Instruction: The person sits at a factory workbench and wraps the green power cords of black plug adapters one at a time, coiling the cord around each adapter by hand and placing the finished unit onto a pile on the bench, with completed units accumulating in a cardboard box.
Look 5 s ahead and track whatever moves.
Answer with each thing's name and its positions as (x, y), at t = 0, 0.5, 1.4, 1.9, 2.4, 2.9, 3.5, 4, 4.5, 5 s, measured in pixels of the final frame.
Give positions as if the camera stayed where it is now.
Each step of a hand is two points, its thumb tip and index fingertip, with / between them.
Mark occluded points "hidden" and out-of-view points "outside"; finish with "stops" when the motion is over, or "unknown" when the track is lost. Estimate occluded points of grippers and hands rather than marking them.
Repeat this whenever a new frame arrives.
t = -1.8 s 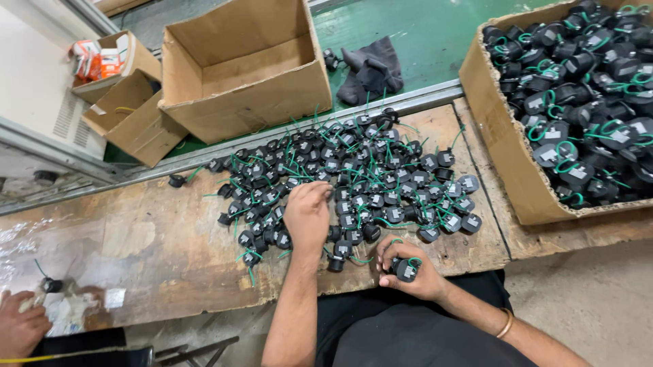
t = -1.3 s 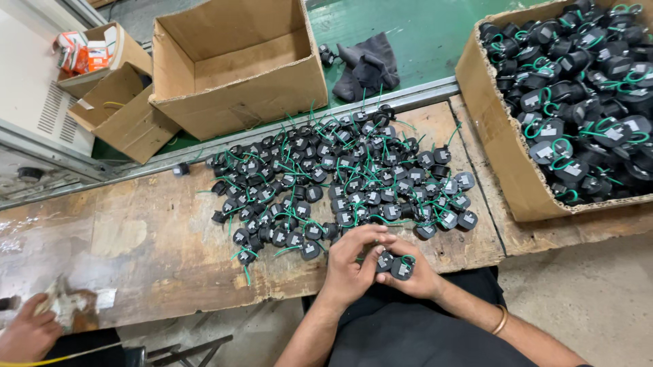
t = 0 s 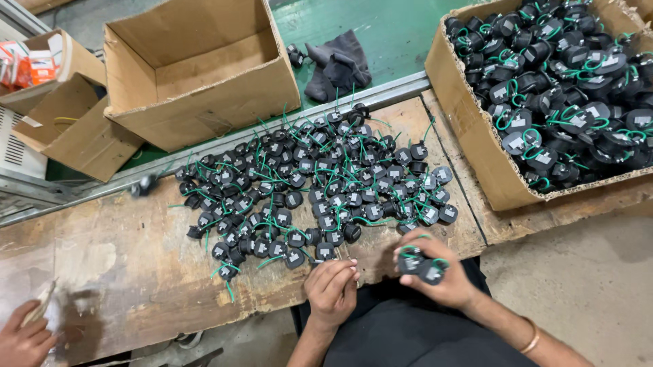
black adapter with green cord: hidden hidden hidden hidden hidden hidden hidden (297, 232) (349, 259) (343, 273)
left hand: (356, 270)/(350, 270) (346, 265)/(343, 263) (343, 264)/(342, 262) (346, 266)/(346, 262) (346, 264)/(346, 262) (310, 249)/(302, 242) (324, 235)/(314, 220) (292, 227)/(293, 222) (341, 249)/(339, 243) (344, 264)/(333, 262)
right hand: (399, 281)/(400, 258) (641, 129)/outside (642, 87)/(640, 87) (645, 95)/(646, 93) (626, 122)/(634, 116) (367, 287)/(362, 282) (356, 290)/(351, 286) (348, 285)/(343, 281) (344, 278)/(337, 249) (342, 278)/(337, 261)

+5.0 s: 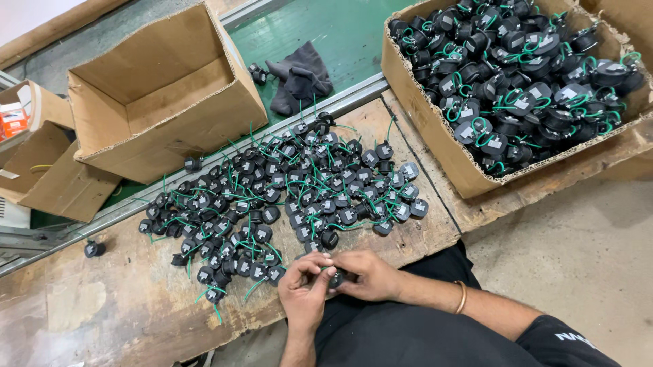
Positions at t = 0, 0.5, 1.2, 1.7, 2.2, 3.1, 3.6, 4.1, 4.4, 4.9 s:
cardboard box full of adapters: (507, 92) (507, 92) (507, 92) (507, 92) (507, 92) (507, 92) (507, 92) (507, 92) (507, 92) (513, 79)
black adapter with green cord: (335, 277) (347, 262) (349, 279) hidden hidden hidden hidden hidden hidden hidden
black adapter with green cord: hidden (314, 248) (335, 281) (333, 286) (349, 257) outside (637, 107) hidden hidden hidden
left hand: (335, 269)/(323, 268) (316, 281)/(312, 267) (324, 262)/(322, 257) (334, 276)/(320, 277) (313, 286)/(301, 280) (311, 277)/(307, 276) (311, 276)/(307, 274) (313, 276)/(308, 274) (312, 277)/(308, 275) (306, 276)/(303, 275)
right hand: (335, 283)/(329, 266) (338, 270)/(332, 251) (339, 295)/(324, 269) (336, 293)/(327, 275) (340, 275)/(334, 249) (643, 96)/outside (618, 115)/(615, 103) (470, 69)/(464, 57) (537, 107)/(547, 100) (457, 164)/(501, 146)

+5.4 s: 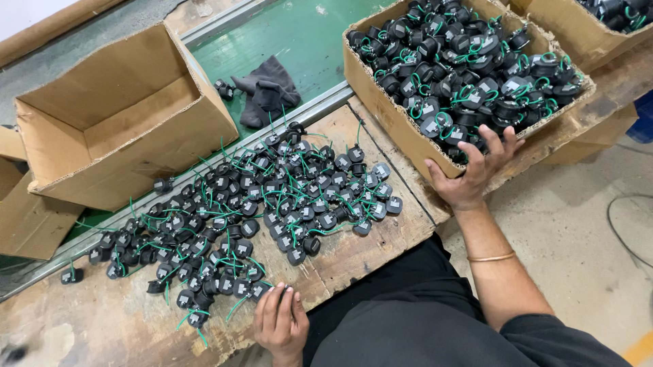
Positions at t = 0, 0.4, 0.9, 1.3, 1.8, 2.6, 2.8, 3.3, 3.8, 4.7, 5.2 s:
cardboard box full of adapters: (464, 80) (465, 57) (457, 61) (455, 57) (456, 52) (475, 27) (490, 9) outside (415, 1) stops
second cardboard box full of adapters: (597, 25) (597, 25) (597, 25) (597, 25) (597, 25) outside outside outside outside hidden hidden
large empty cardboard box: (124, 120) (124, 120) (124, 120) (124, 120) (124, 120) (124, 120) (124, 120) (124, 120) (124, 120) (140, 111) (273, 1)
left hand: (293, 291)/(289, 289) (289, 290)/(285, 288) (366, 260)/(351, 233) (436, 110)/(386, 96) (449, 88)/(384, 90) (475, 53)/(403, 58) (495, 28)/(418, 35) (536, 0)/outside (420, 143)/(426, 120) (298, 284)/(287, 277) (294, 282)/(287, 276)
right hand: (428, 159)/(461, 146) (439, 121)/(475, 112) (492, 135)/(575, 107) (529, 120)/(542, 115) (544, 118)/(527, 114) (535, 127)/(519, 122) (528, 130)/(511, 126) (537, 122)/(533, 117) (544, 111)/(536, 104) (219, 115)/(212, 97) (361, 53)/(379, 37)

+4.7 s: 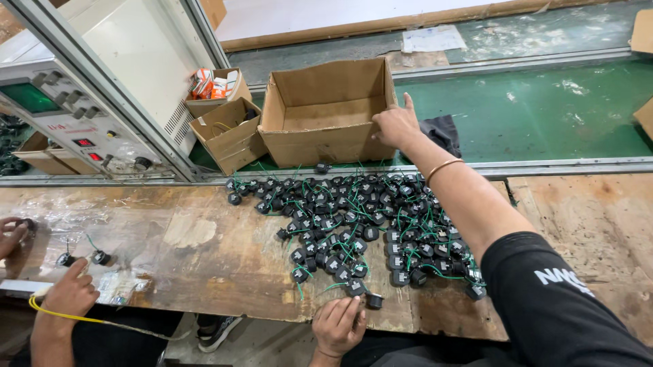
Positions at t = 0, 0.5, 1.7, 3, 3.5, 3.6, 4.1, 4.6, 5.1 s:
large empty cardboard box: (329, 112) (492, 79) (592, 180) stops
black adapter with green cord: (374, 302) (374, 302) (374, 302) (425, 318) (427, 306) (430, 306) (424, 312) (428, 315) (429, 316)
left hand: (362, 310)/(356, 298) (361, 306)/(358, 296) (320, 282)/(302, 272) (360, 315)/(368, 298) (407, 319)/(417, 311) (396, 309)/(401, 298) (403, 317)/(403, 310) (367, 300)/(358, 295) (342, 291)/(336, 276)
right hand: (373, 139)/(376, 125) (538, 146)/(565, 139) (392, 325)/(379, 307) (406, 328)/(399, 302) (412, 325)/(403, 295) (415, 320)/(406, 300) (404, 327)/(407, 309) (408, 324)/(412, 307) (411, 321)/(406, 316)

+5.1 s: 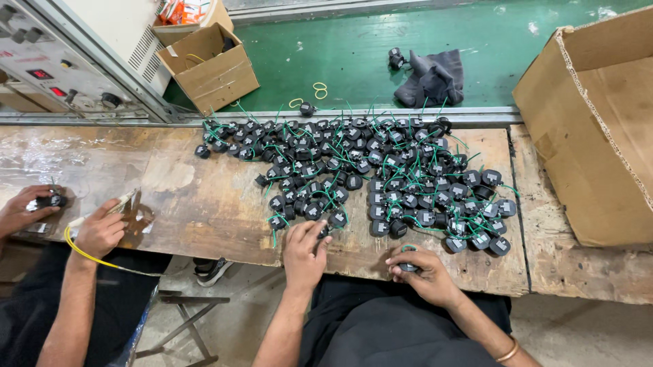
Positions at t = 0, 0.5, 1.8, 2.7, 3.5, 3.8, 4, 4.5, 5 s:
small open cardboard box: (209, 69) (209, 69) (209, 69) (177, 66) (185, 65) stops
black adapter with green cord: (409, 266) (414, 257) (406, 278) (411, 286) (402, 287) hidden hidden hidden hidden
black adapter with green cord: (322, 230) (336, 250) (389, 275) (392, 281) (382, 283) (379, 280) (381, 277) (410, 272) (418, 271)
black adapter with green cord: (307, 109) (307, 109) (307, 109) (307, 109) (307, 109) (307, 109) (307, 109) (309, 101) (310, 93)
left hand: (328, 240)/(322, 225) (333, 246)/(333, 231) (255, 99)/(244, 81) (226, 70)/(223, 53) (383, 268)/(386, 263) (388, 271)/(377, 265) (382, 268)/(376, 264) (311, 95)/(304, 77) (313, 99)/(315, 82)
right hand: (394, 269)/(389, 265) (396, 265)/(396, 245) (386, 290)/(383, 265) (390, 291)/(387, 269) (383, 302)/(381, 273) (377, 287)/(382, 270) (377, 289)/(379, 269) (385, 284)/(395, 270) (391, 279)/(394, 266)

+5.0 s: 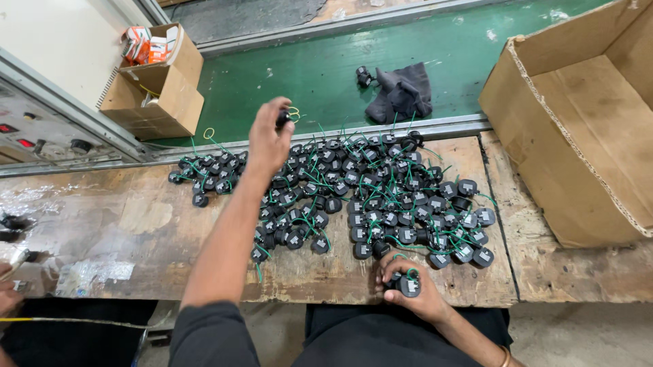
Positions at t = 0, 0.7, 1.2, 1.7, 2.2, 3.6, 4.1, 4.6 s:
black adapter with green cord: (410, 286) (415, 292) (403, 300) (423, 275) (433, 272) (420, 291) (436, 277) (424, 277)
black adapter with green cord: (282, 118) (395, 281) (383, 289) (406, 262) (416, 259) (401, 277) (421, 262) (414, 258)
black adapter with green cord: (319, 245) (319, 245) (319, 245) (319, 245) (315, 255) (383, 286) (402, 272) hidden
black adapter with green cord: hidden hidden hidden hidden hidden hidden (352, 261) (394, 275)
left hand: (287, 122)/(287, 106) (385, 270)/(385, 264) (379, 284)/(376, 273) (338, 255)/(324, 238) (326, 258)/(313, 242) (381, 285)/(370, 277) (349, 265)/(344, 256) (391, 267)/(387, 258)
right hand: (385, 297)/(386, 283) (389, 303)/(385, 278) (378, 296)/(379, 272) (402, 285)/(396, 256) (417, 279)/(408, 254) (391, 301)/(390, 275) (421, 280)/(407, 252) (403, 289)/(402, 253)

